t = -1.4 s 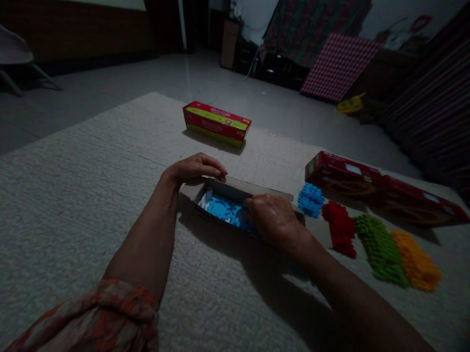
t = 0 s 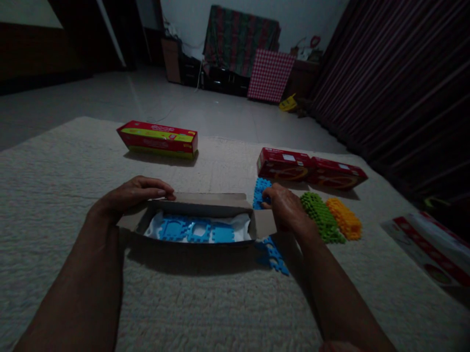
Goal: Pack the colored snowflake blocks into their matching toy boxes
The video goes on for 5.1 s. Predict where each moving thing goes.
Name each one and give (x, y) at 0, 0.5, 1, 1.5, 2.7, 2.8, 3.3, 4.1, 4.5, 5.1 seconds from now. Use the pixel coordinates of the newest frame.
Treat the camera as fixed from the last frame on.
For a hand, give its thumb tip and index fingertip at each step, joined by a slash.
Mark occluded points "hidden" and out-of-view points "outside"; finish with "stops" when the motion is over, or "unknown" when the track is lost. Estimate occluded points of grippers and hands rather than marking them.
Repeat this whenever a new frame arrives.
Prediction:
blue snowflake block with square hole: (266, 198) (273, 190) (226, 224) (225, 230) stops
right hand: (266, 202)/(265, 201) (275, 183)/(275, 185) (233, 215)/(233, 218) (232, 221)/(234, 225) (267, 200)/(264, 199) (268, 200)/(264, 200) (269, 200)/(264, 198) (273, 195)/(268, 194) (270, 188)/(262, 182) (269, 189)/(264, 186)

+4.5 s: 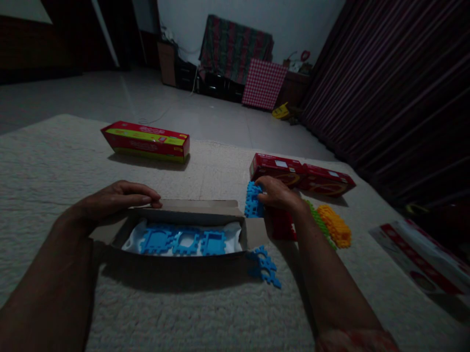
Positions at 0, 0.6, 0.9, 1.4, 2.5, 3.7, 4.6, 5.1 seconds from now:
blue snowflake block with arched opening: hidden hidden hidden (262, 196) (265, 187) (182, 234) (147, 235) (150, 237)
right hand: (262, 194)/(254, 188) (261, 195)/(257, 192) (262, 195)/(258, 193) (262, 196)/(258, 194) (269, 184)/(266, 183) (192, 228)/(197, 233) (161, 223)/(164, 226) (151, 232)/(159, 231)

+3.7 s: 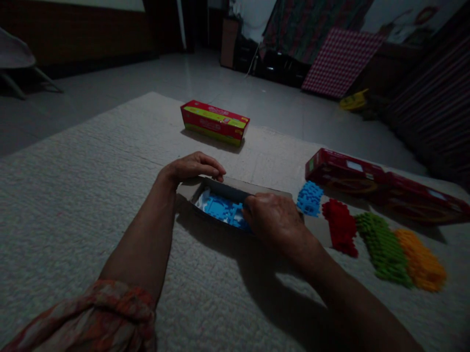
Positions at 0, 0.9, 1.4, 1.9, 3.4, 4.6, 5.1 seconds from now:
blue snowflake block with arched opening: (239, 210) (212, 202) (214, 204) stops
blue snowflake block with window panes: hidden hidden hidden hidden (316, 215) (328, 233) (322, 235)
right hand: (249, 207)/(250, 214) (224, 195)/(223, 199) (215, 201)/(218, 202) (244, 189)/(243, 193) (317, 215)/(314, 210) (333, 226)/(328, 234) (316, 246)/(307, 234)

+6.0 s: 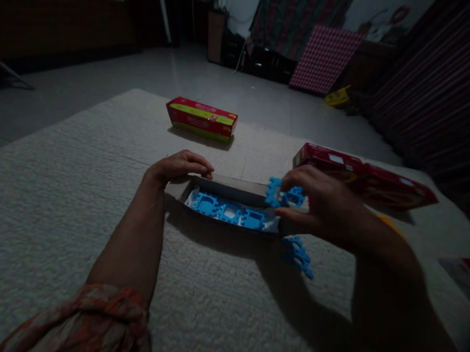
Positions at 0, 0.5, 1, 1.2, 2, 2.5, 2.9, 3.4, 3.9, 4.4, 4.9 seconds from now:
blue snowflake block with window panes: (284, 196) (238, 203) (232, 211) stops
blue snowflake block with square hole: (293, 198) (293, 198) (293, 198) (293, 198) (293, 198) (294, 198) (292, 196) (292, 195) (317, 187) (259, 213) (257, 219)
right hand: (283, 207)/(284, 195) (241, 216)/(238, 205) (239, 220)/(237, 207) (246, 214)/(246, 213) (292, 178)/(283, 182) (302, 196)/(295, 194) (295, 195)/(287, 195) (293, 195)/(287, 197) (311, 183)/(306, 181) (267, 202)/(262, 206) (261, 208)/(259, 213)

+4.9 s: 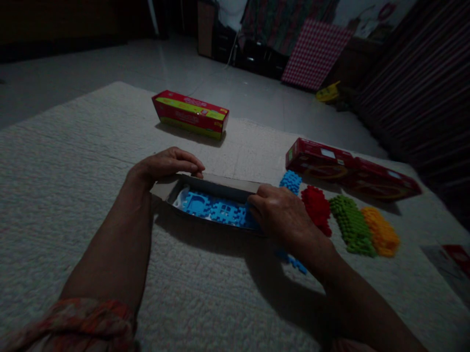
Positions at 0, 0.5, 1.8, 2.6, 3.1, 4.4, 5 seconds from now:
blue snowflake block with window panes: hidden hidden (288, 186) (259, 206) (211, 201) (197, 204) (197, 204)
right hand: (255, 206)/(253, 211) (259, 204)/(256, 207) (291, 184)/(289, 177) (260, 216)/(253, 200) (208, 213)/(201, 199) unknown

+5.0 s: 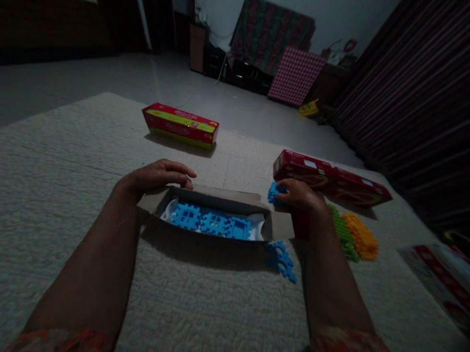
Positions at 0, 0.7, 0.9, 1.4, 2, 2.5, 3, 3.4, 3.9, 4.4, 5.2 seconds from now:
blue snowflake block with window panes: (278, 195) (225, 213) (223, 216) (214, 222) (214, 222) (214, 222) (214, 222) (214, 222) (214, 222) (214, 222) hidden
solid blue snowflake block: hidden hidden hidden hidden (281, 195) (284, 183) (248, 219) (241, 228) (241, 228) (241, 228) hidden
blue snowflake block with small openings: hidden hidden hidden hidden hidden (275, 195) (275, 195) (275, 195) (275, 195) (277, 194) (177, 212)
right hand: (280, 195)/(275, 189) (223, 224)/(215, 212) (223, 226)/(215, 213) (248, 202)/(245, 194) (282, 198)/(277, 193) (282, 191)/(279, 185) (252, 231)/(248, 222) (253, 233)/(250, 222) (282, 197)/(279, 191) (280, 199)/(277, 192) (201, 220)/(192, 207)

